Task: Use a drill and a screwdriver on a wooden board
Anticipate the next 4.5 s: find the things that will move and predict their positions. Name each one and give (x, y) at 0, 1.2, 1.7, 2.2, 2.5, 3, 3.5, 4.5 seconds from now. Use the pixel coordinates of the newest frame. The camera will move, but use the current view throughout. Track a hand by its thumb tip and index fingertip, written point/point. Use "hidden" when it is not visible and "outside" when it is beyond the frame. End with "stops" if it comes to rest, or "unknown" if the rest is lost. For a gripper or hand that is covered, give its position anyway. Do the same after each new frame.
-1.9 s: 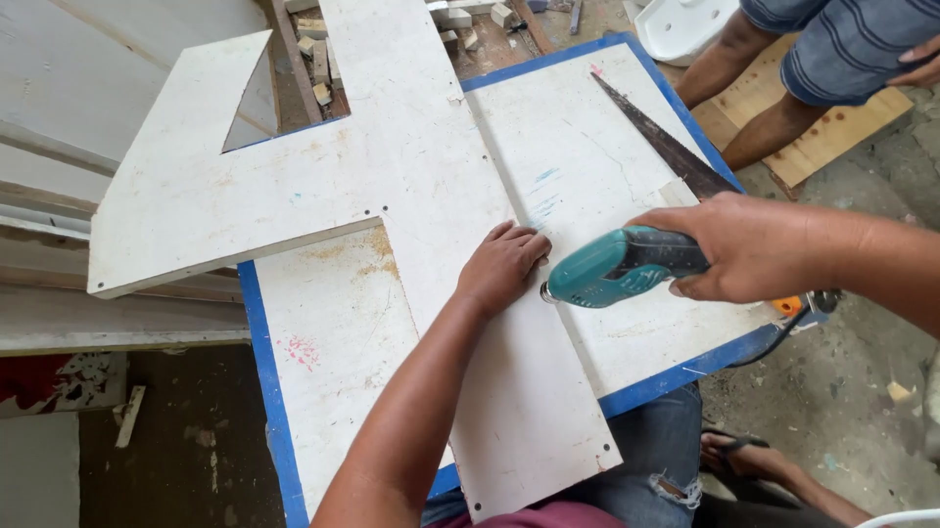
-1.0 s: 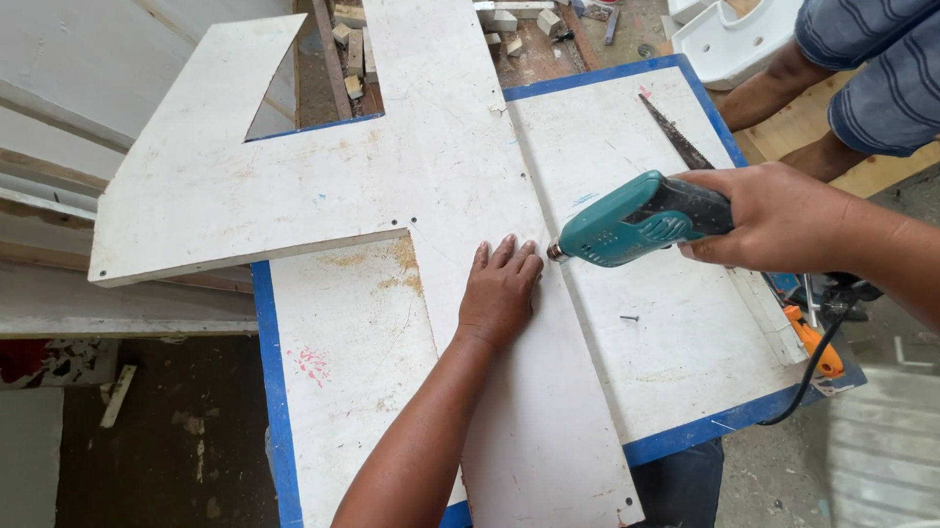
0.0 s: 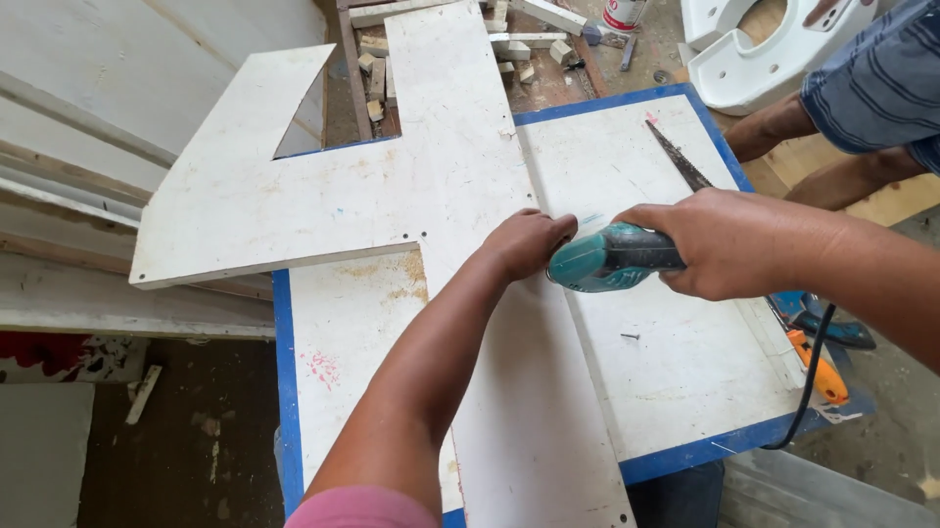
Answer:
teal electric drill: (609, 258) (600, 225) (589, 222) (588, 223) (589, 222) (594, 221) (588, 227) (690, 280)
small dark screw: hidden hidden hidden (540, 211) (519, 207) hidden hidden (540, 273)
left hand: (556, 253)/(559, 243) (556, 230)/(562, 240) (554, 233)/(560, 241) (555, 212)/(551, 214) (524, 212)/(524, 219) (530, 292)/(533, 279) (532, 293)/(533, 280) (543, 268)/(541, 266)
right hand: (665, 279)/(614, 230) (655, 255)/(616, 220) (648, 248)/(616, 224) (646, 250)/(613, 222) (648, 247)/(612, 221) (650, 246)/(613, 217) (640, 257)/(606, 205) (696, 303)/(677, 299)

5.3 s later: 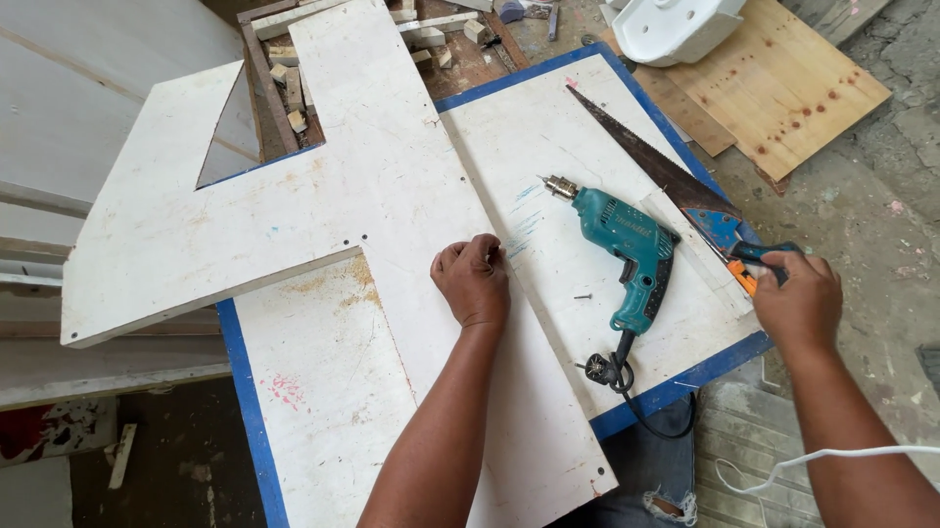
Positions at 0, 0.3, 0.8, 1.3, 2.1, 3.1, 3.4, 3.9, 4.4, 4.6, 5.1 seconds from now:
orange-handled screwdriver: (739, 271) (741, 279) (806, 295) (650, 219) (545, 214) (495, 202) (497, 194) (497, 196) (497, 197) (490, 193) (498, 196)
left hand: (492, 255)/(500, 255) (493, 252)/(501, 245) (488, 250)/(496, 243) (491, 254)/(502, 250) (494, 256)/(492, 235) (504, 247)/(504, 246) stops
right hand: (769, 275)/(765, 259) (755, 298)/(758, 288) (822, 323)/(826, 312) (699, 244)/(712, 205) (600, 222)/(569, 196) (497, 191)/(524, 166) (484, 166)/(518, 151) (552, 187)/(474, 143) (481, 171)/(511, 146) (487, 171)/(496, 154) (525, 187)/(472, 145)

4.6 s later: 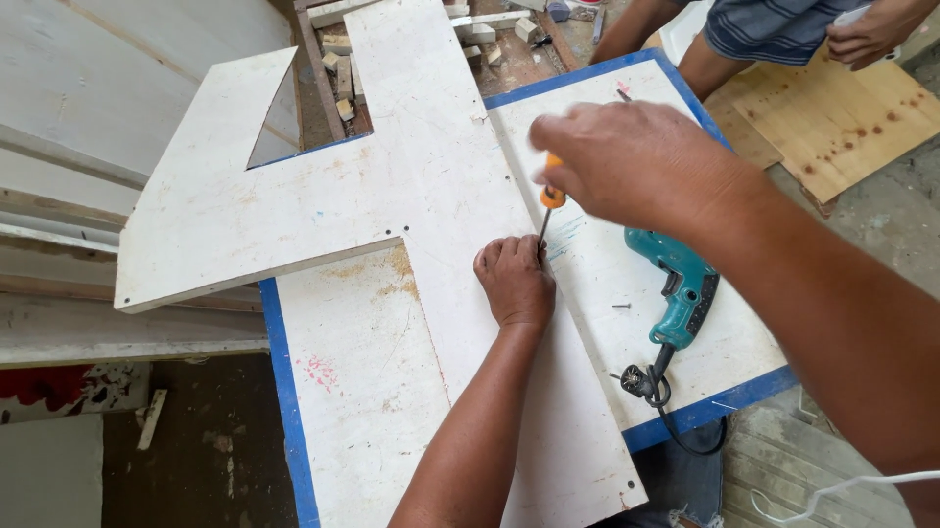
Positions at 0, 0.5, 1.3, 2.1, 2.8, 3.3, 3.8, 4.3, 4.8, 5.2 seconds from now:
orange-handled screwdriver: (554, 194) (561, 197) (552, 196) (553, 203) (555, 202) (546, 206) (558, 207) (554, 215) (557, 218) (544, 183)
left hand: (536, 252)/(541, 250) (534, 252)/(540, 250) (535, 255)/(539, 251) (534, 254)/(539, 250) (533, 255)/(539, 251) (537, 254)/(538, 249) (538, 253)/(538, 251) (541, 251)/(538, 251) (540, 252)/(539, 249) (586, 211)/(553, 175)
right hand: (547, 172)/(556, 154) (584, 190)/(532, 144) (536, 179)/(560, 149) (550, 198)/(571, 179) (539, 194)/(567, 161) (550, 203)/(528, 189) (515, 204)/(537, 202) (518, 215)/(535, 228) (518, 218)/(502, 218) (508, 137)/(507, 173)

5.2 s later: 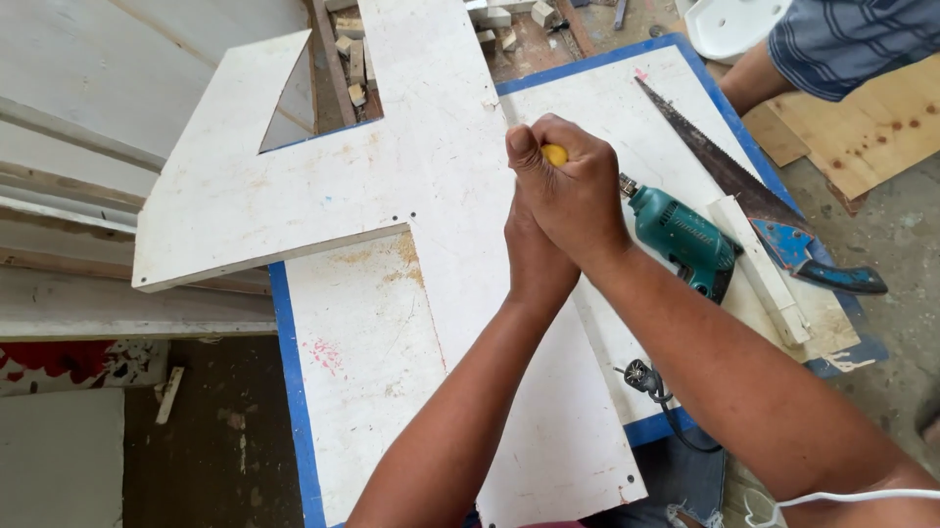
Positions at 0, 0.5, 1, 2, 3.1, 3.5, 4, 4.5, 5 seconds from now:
orange-handled screwdriver: (549, 173) (569, 199) (559, 190) (569, 181) (582, 174) (576, 182) (564, 191) (569, 188) (578, 176)
left hand: (593, 203)/(561, 166) (600, 203)/(596, 203) (605, 217)/(582, 209) (622, 198)/(583, 187) (596, 181)/(579, 194) (611, 210)/(601, 198) (588, 198)/(580, 191) (600, 191)/(591, 187) (612, 182)/(606, 182)
right hand: (512, 125)/(512, 162) (508, 145)/(488, 133) (504, 139)/(477, 117) (529, 115)/(506, 103) (578, 61)/(562, 70) (536, 118)/(512, 107) (513, 174)/(484, 148) (518, 157)/(496, 143) (524, 166)/(503, 141)

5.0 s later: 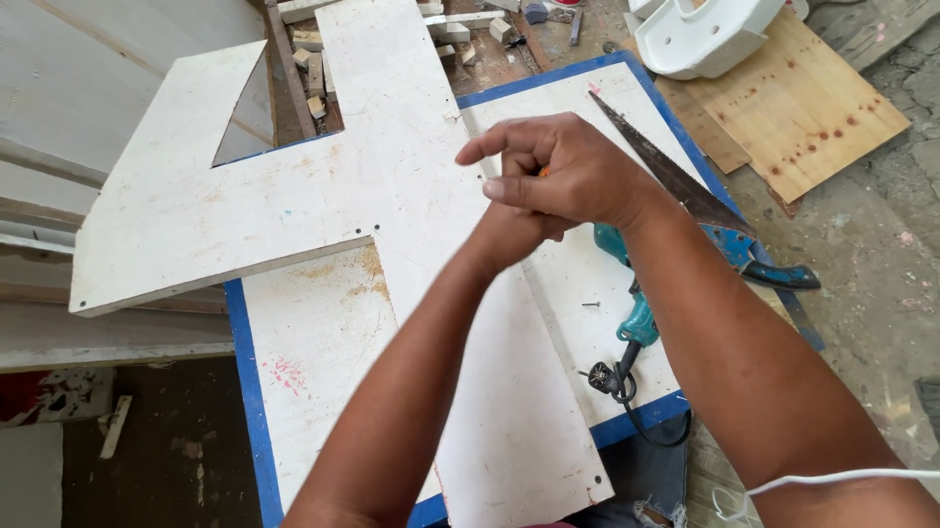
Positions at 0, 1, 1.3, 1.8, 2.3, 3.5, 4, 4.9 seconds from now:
left hand: (573, 193)/(567, 192) (573, 204)/(574, 181) (561, 174)/(550, 196) (561, 186)/(545, 207) (554, 200)/(538, 209) (547, 179)/(537, 197) (563, 204)/(551, 214) (576, 206)/(566, 211)
right hand: (486, 179)/(464, 155) (481, 161)/(461, 134) (554, 56)/(538, 73) (536, 81)/(521, 72) (493, 124)/(471, 92) (548, 68)/(526, 69) (504, 138)/(475, 101) (514, 153)/(493, 142)

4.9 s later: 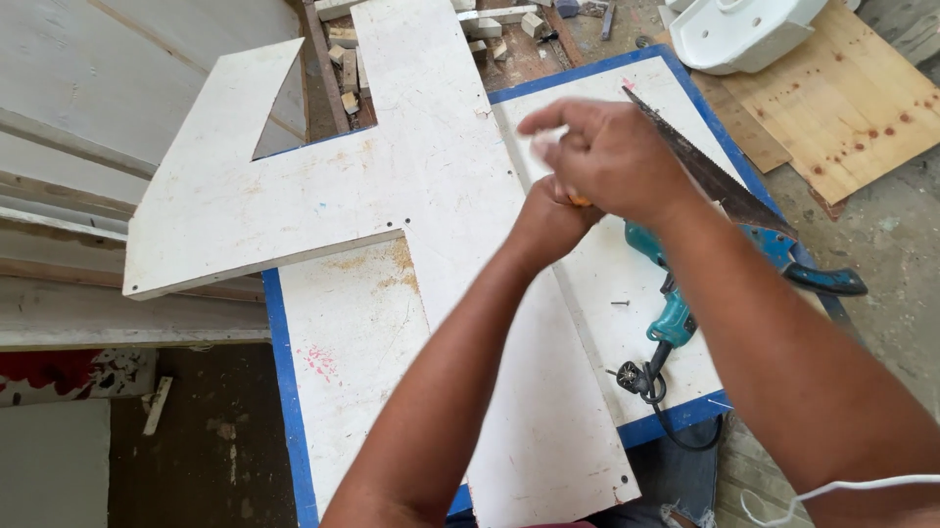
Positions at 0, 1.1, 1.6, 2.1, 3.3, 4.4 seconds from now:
orange-handled screwdriver: (574, 199) (544, 192) (547, 192) (555, 205) (560, 189) (564, 191)
left hand: (606, 203)/(595, 208) (592, 200)/(583, 199) (574, 188)/(561, 211) (592, 205)/(590, 216) (580, 205)/(577, 212) (593, 197)/(589, 207)
right hand: (546, 148)/(525, 137) (543, 90)/(526, 111) (558, 74)/(541, 81) (522, 141)/(491, 140) (522, 112)/(512, 139) (535, 106)/(525, 134)

